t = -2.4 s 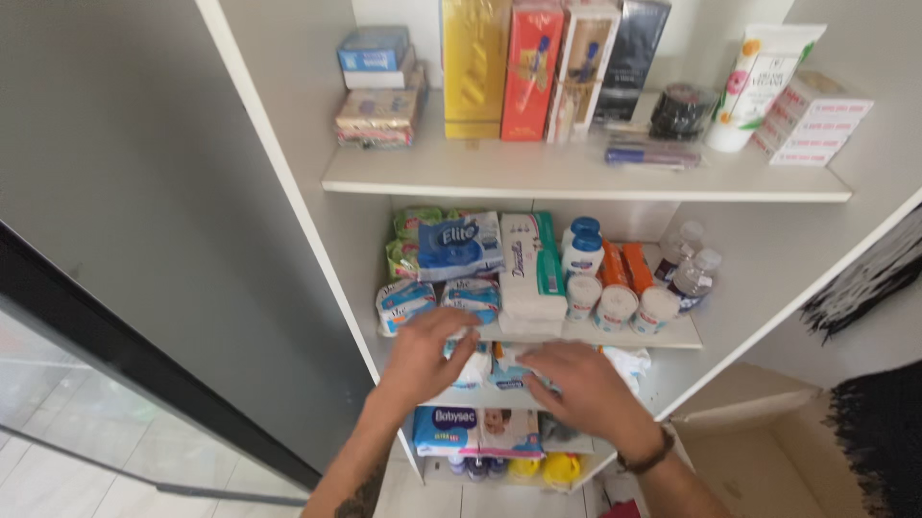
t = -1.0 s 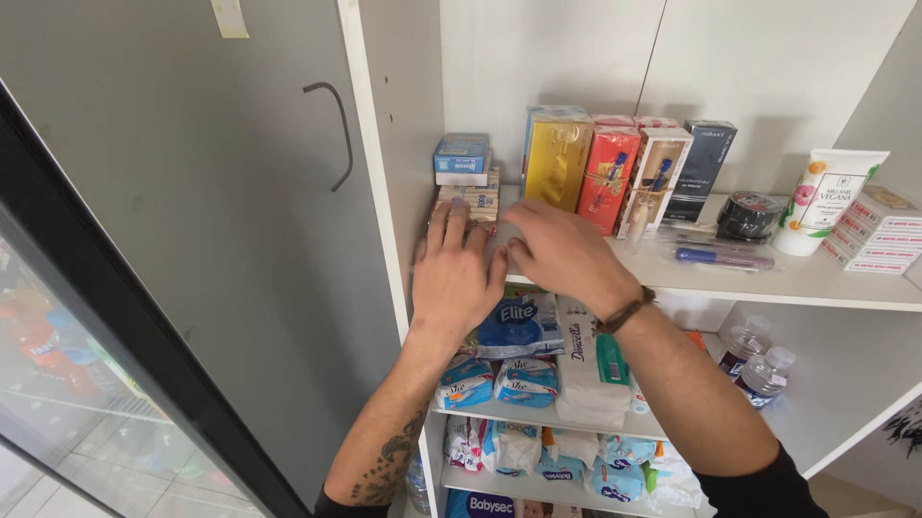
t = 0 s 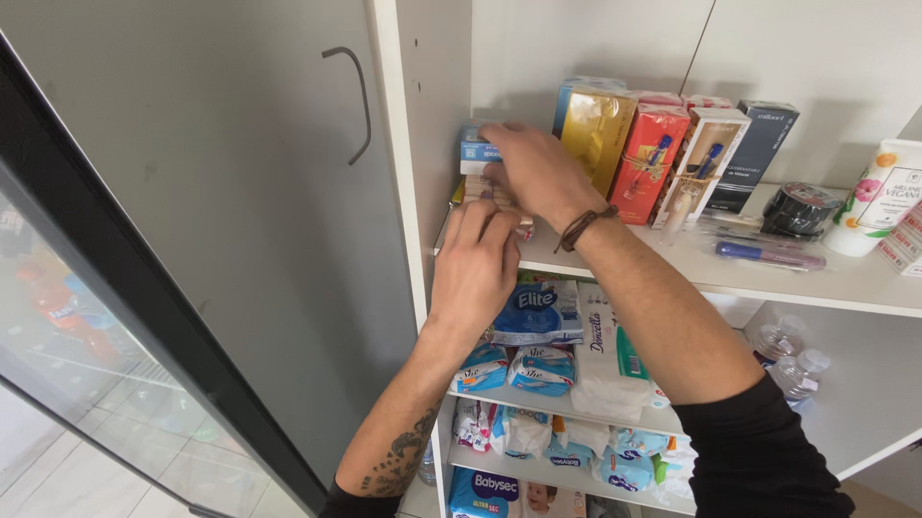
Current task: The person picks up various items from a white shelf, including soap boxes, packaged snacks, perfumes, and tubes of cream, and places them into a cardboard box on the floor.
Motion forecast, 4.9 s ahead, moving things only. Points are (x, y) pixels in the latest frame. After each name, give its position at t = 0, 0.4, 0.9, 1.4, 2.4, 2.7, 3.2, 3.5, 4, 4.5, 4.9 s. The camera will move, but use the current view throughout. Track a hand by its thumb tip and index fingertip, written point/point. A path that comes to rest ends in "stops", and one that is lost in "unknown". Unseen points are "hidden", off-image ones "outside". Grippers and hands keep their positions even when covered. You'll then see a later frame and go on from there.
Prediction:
blue and white soap boxes: (480, 150) (481, 157) (478, 156) (499, 178) (616, 280) (653, 307) (721, 338) (738, 351) (784, 395) outside outside
left hand: (507, 237)/(513, 226) (503, 242)/(514, 235) (490, 243)/(507, 241) (485, 241)/(500, 236) (595, 286)/(567, 210) (634, 309)/(602, 236) (711, 354)/(661, 258) (738, 378)/(687, 265) (779, 419)/(747, 308) outside/(886, 473) outside
right hand: (491, 169)/(481, 141) (475, 182)/(478, 133) (460, 187)/(462, 127) (491, 222)/(482, 140) (585, 342)/(599, 239) (622, 357)/(667, 261) (713, 390)/(788, 298) (725, 409)/(812, 307) (755, 455)/(848, 355) outside outside

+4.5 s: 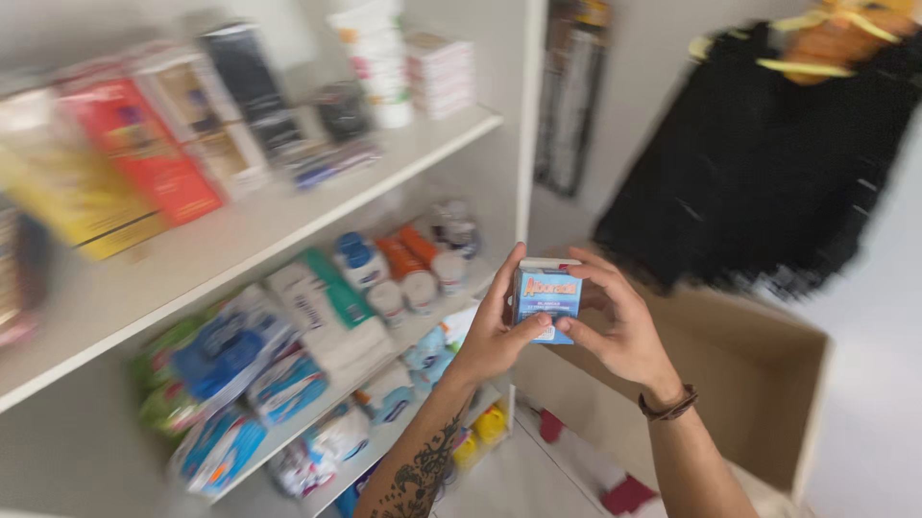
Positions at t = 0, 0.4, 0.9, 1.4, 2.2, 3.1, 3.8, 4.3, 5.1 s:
blue and white soap boxes: (547, 299) (631, 345) (636, 348) (595, 353) (560, 355) hidden hidden hidden hidden
left hand: (547, 323)/(518, 253) (623, 361)/(614, 292) (636, 357)/(626, 321) (595, 353)/(587, 336) (566, 342)/(570, 342) (567, 345)/(574, 345) (569, 320)/(580, 310) (459, 353)/(473, 340) (20, 385)/outside
right hand: (556, 328)/(568, 270) (633, 363)/(660, 320) (638, 354)/(657, 325) (590, 351)/(597, 338) (545, 370)/(550, 359) (559, 365)/(558, 358) (590, 323)/(585, 318) (508, 350)/(498, 347) (84, 371)/(51, 377)

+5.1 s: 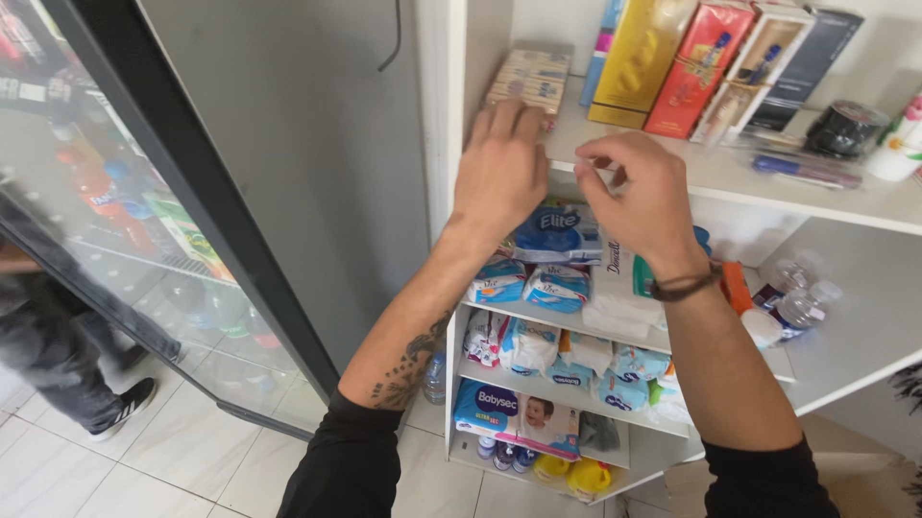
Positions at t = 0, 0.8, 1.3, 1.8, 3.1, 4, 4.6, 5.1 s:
packs of wooden clothespins: (527, 83) (526, 66) (521, 63) (519, 64) (555, 221) (772, 451) outside outside
left hand: (536, 150)/(540, 115) (531, 137)/(532, 117) (533, 135)/(536, 87) (524, 147)/(533, 125) (546, 242)/(501, 180) (773, 449)/(770, 374) outside outside
right hand: (580, 166)/(573, 155) (539, 107)/(554, 64) (537, 107)/(530, 76) (530, 102)/(522, 80) (560, 271)/(548, 255) (784, 487)/(846, 466) outside outside

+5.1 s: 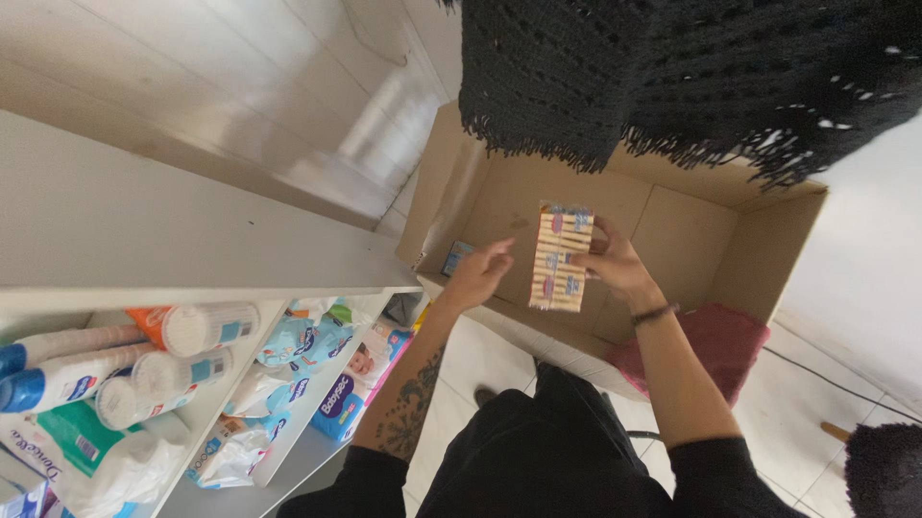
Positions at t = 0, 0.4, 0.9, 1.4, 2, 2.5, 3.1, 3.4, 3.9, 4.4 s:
packs of wooden clothespins: (560, 258) (522, 247) (521, 217) (491, 211) stops
left hand: (512, 259)/(517, 240) (459, 267)/(468, 265) (463, 269)/(469, 268) (466, 276)/(470, 272) (467, 274)/(473, 272) (460, 285)/(469, 282) (257, 465)/(265, 466) outside outside outside
right hand: (561, 260)/(583, 220) (519, 248)/(545, 219) (521, 216)/(552, 196) (494, 216)/(506, 205) (509, 255)/(513, 255) (490, 286)/(489, 283) (339, 474)/(330, 468) outside outside outside

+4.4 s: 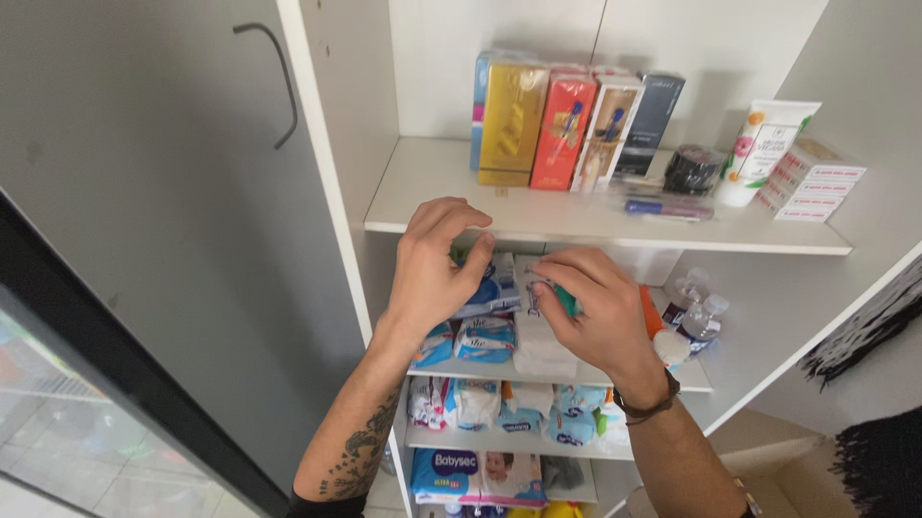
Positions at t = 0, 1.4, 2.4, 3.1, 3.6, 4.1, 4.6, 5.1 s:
golden yellow perfume box: (513, 124) (516, 119) (554, 204) (639, 413) outside outside outside outside
left hand: (484, 234)/(490, 223) (515, 154)/(474, 105) (540, 239)/(534, 208) (621, 429)/(621, 393) outside/(752, 510) outside outside (714, 483)/(728, 470)
right hand: (541, 279)/(534, 272) (588, 173)/(612, 142) (641, 238)/(618, 219) (640, 455)/(645, 437) outside outside outside outside

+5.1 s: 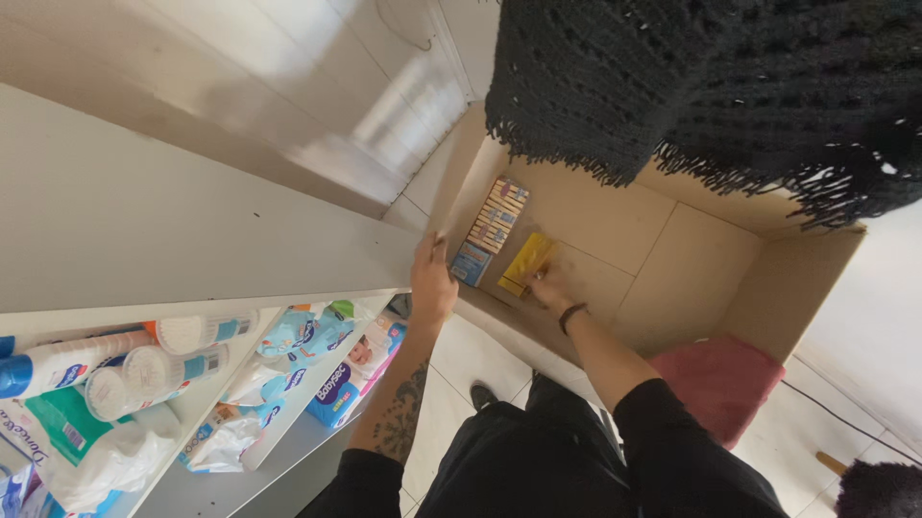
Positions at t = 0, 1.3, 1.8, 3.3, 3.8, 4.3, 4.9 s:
golden yellow perfume box: (527, 263) (508, 259) stops
left hand: (445, 263)/(446, 239) (450, 269)/(450, 245) (451, 265)/(450, 246) (452, 291)/(453, 258) (391, 388)/(396, 358) outside outside
right hand: (518, 272)/(528, 265) (483, 256)/(486, 250) (469, 278)/(457, 262) (528, 287)/(525, 258) (415, 372)/(404, 358) outside outside

